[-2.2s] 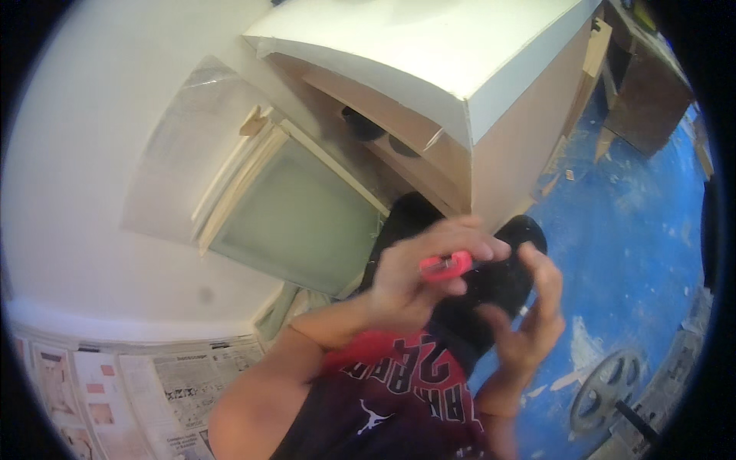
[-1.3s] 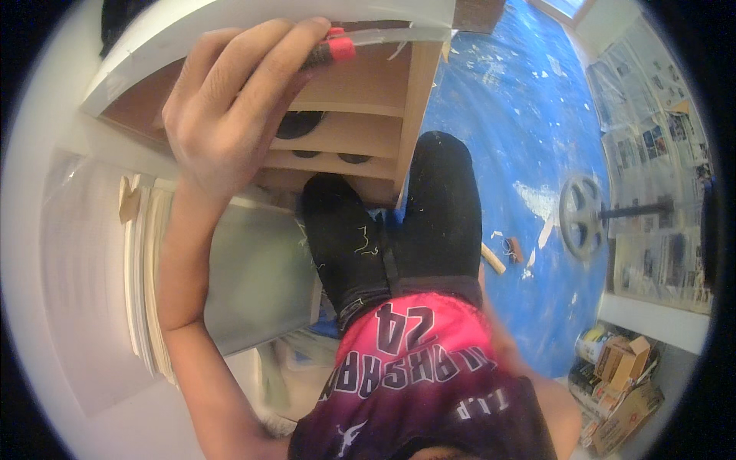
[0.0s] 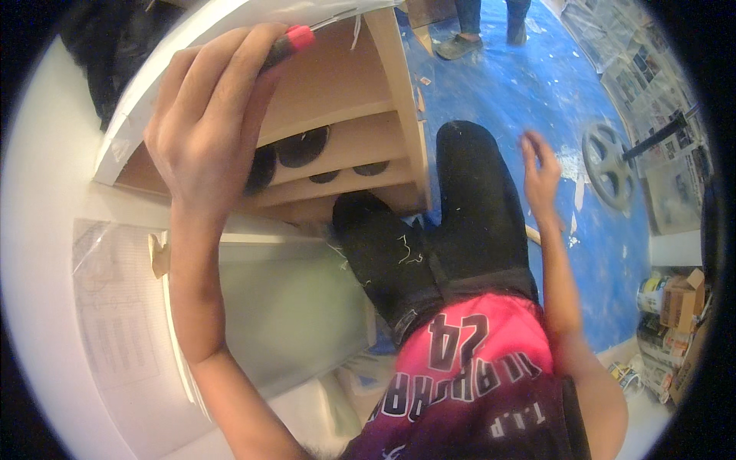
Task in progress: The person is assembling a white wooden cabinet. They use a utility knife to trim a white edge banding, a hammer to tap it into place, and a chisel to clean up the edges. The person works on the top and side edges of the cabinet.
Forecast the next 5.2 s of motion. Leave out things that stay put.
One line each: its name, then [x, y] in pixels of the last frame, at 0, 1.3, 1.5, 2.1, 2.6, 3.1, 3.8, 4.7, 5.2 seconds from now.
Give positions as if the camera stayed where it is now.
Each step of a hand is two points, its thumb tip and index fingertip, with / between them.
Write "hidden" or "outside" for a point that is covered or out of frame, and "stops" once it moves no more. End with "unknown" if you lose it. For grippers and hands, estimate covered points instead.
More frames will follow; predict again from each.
red and black utility knife: [285, 45] [290, 34] [274, 54] [230, 94] [241, 95] [283, 67] [322, 18] [311, 36] [317, 38]
claw hammer with wooden handle: [532, 235] [532, 235] [532, 235] [532, 235] [532, 235] [532, 235] hidden [531, 126] [524, 121]
left hand: [268, 66]/[276, 32] [271, 55]/[279, 20] [266, 66]/[273, 28] [236, 84]/[226, 61] [246, 87]/[236, 63] [269, 82]/[268, 49] [279, 60]/[288, 22] [279, 67]/[294, 27] [282, 81]/[300, 29]
right hand: [527, 149]/[527, 137] [538, 132]/[535, 124] [512, 120]/[508, 110] [382, 25]/[383, 4] [388, 35]/[391, 11] [520, 202]/[531, 187] [519, 233]/[519, 224] [476, 144]/[492, 110] [491, 134]/[492, 109]

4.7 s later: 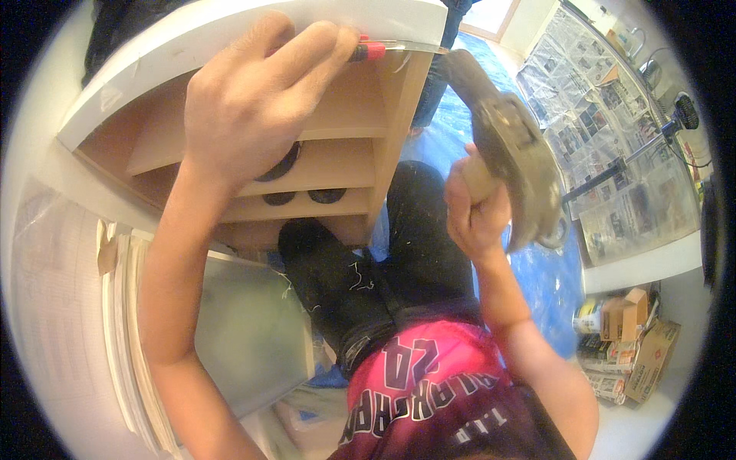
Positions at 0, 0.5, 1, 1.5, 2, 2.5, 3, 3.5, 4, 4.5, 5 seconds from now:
red and black utility knife: [354, 51] [358, 54] [346, 59] [337, 61] [325, 68] [317, 64] [316, 61] [320, 60] [318, 63] [321, 68] [334, 69]
claw hammer with wooden handle: [495, 167] [490, 164] [488, 162] [499, 173] [501, 166] [510, 167] [508, 162] [525, 174] [531, 168] [523, 192] [518, 196]
left hand: [310, 69]/[346, 37] [307, 83]/[349, 41] [312, 88]/[355, 38] [310, 87]/[362, 37] [321, 93]/[361, 33] [330, 99]/[360, 33] [334, 97]/[364, 32] [338, 95]/[367, 30] [331, 99]/[368, 32] [290, 93]/[324, 42] [295, 88]/[335, 45]
right hand: [446, 178]/[465, 151] [460, 171]/[462, 151] [458, 170]/[463, 153] [463, 174]/[462, 162] [467, 174]/[474, 159] [471, 171]/[483, 152] [474, 176]/[487, 152] [470, 174]/[488, 152] [481, 179]/[496, 157] [483, 194]/[499, 172] [484, 191]/[490, 172]

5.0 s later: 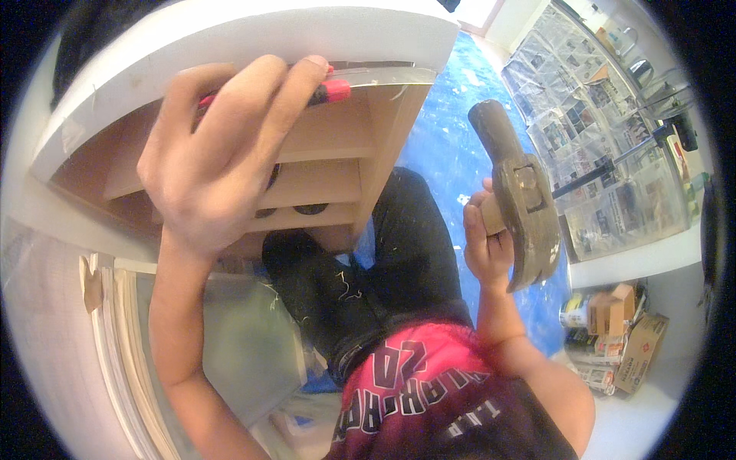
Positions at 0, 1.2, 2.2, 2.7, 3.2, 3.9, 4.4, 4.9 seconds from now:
red and black utility knife: [316, 92] [323, 83] [307, 91] [300, 92] [300, 93] [314, 117] [249, 118] [319, 96]
claw hammer with wooden handle: [507, 207] [506, 199] [521, 223] [495, 195] [483, 185] [508, 205] [503, 204] [494, 201]
left hand: [272, 112]/[317, 65] [272, 102]/[316, 58] [280, 119]/[316, 65] [273, 129]/[309, 63] [274, 123]/[308, 65] [279, 149]/[326, 91] [231, 141]/[245, 92] [298, 111]/[334, 68]
right hand: [473, 207]/[480, 185] [478, 206]/[479, 180] [470, 203]/[474, 186] [463, 201]/[468, 170] [453, 200]/[459, 173] [464, 204]/[479, 184] [471, 211]/[484, 198] [466, 212]/[473, 191]

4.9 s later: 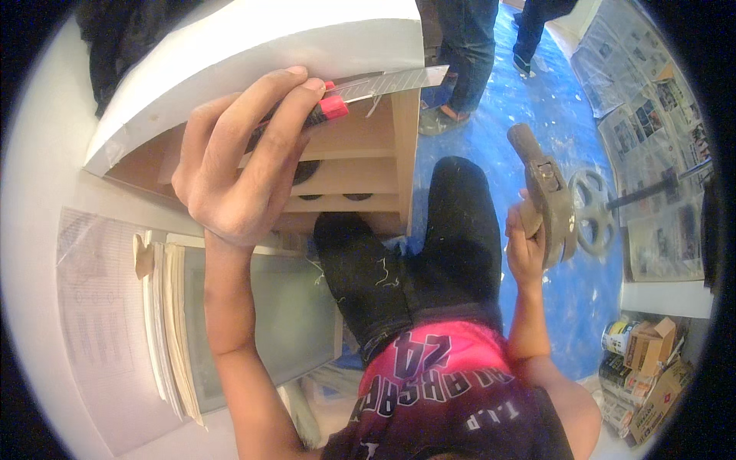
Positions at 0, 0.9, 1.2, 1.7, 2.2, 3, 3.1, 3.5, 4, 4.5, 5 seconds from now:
red and black utility knife: [313, 110] [313, 112] [323, 103] [325, 106] [323, 106] [244, 202] [259, 222] [312, 218] [363, 200] [283, 188] [313, 244]
claw hammer with wooden handle: [541, 207] [514, 238] [493, 218] [488, 213] [484, 207] [526, 239] [514, 218] [505, 241] [500, 250] [498, 249] [501, 231]
thin white edge banding offcut: [375, 106] [375, 106] [375, 106] [375, 106] [375, 106] [375, 106] [375, 106] [375, 106] [337, 110] [301, 117] [342, 219]
left hand: [301, 123]/[317, 84] [293, 119]/[312, 81] [294, 125]/[314, 78] [302, 114]/[316, 83] [302, 113]/[318, 82] [251, 202]/[235, 169] [273, 234]/[255, 199] [394, 143]/[315, 136] [337, 117]/[319, 119] [291, 127]/[293, 125] [334, 206]/[336, 209]
right hand: [509, 216]/[520, 193] [476, 228]/[490, 196] [458, 229]/[479, 186] [455, 220]/[475, 184] [456, 219]/[478, 183] [504, 230]/[513, 215] [506, 225]/[516, 211] [500, 248]/[510, 243] [493, 254]/[502, 250] [492, 254]/[501, 249] [522, 184]/[529, 175]

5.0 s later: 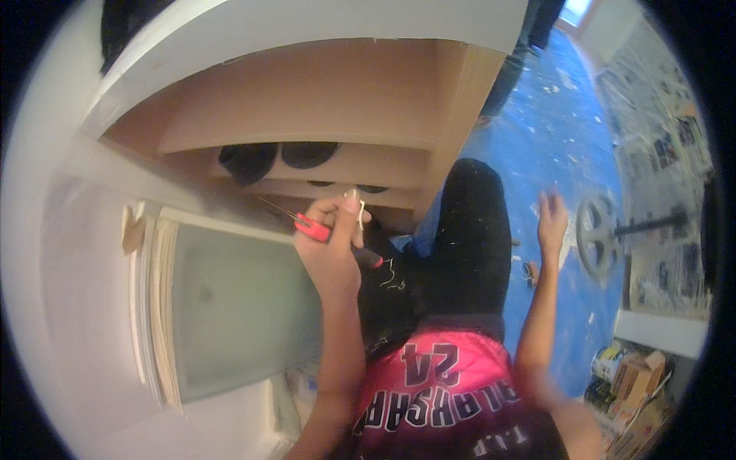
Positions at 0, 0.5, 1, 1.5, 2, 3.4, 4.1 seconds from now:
red and black utility knife: [324, 236] [359, 257] [442, 223] [640, 203] [663, 210] [614, 108] [545, 60]
left hand: [353, 196]/[354, 200] [371, 232]/[385, 225] [453, 270]/[481, 188] [514, 25]/[491, 21] [454, 35]/[452, 38] [403, 72]/[409, 38] [400, 28]/[389, 19]
right hand: [541, 199]/[548, 190] [466, 22]/outside [465, 288]/[487, 212] [625, 237]/[623, 194] [662, 231]/[659, 185] [647, 197]/[607, 74] [652, 177]/[530, 48]

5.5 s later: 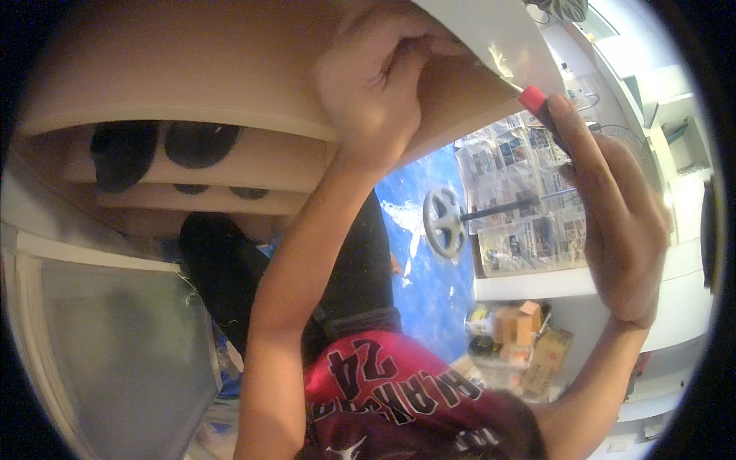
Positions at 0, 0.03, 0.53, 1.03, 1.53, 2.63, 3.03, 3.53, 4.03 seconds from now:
red and black utility knife: [544, 113] [546, 117] [573, 193] [450, 196] [458, 187] [492, 79] outside outside hidden
right hand: [581, 181]/[563, 115] [575, 180]/[562, 114] [562, 213]/[575, 181] [457, 195]/[448, 183] [464, 196]/[459, 178] outside [536, 338]/[529, 336] [563, 178]/[547, 172] [497, 102]/[483, 103]

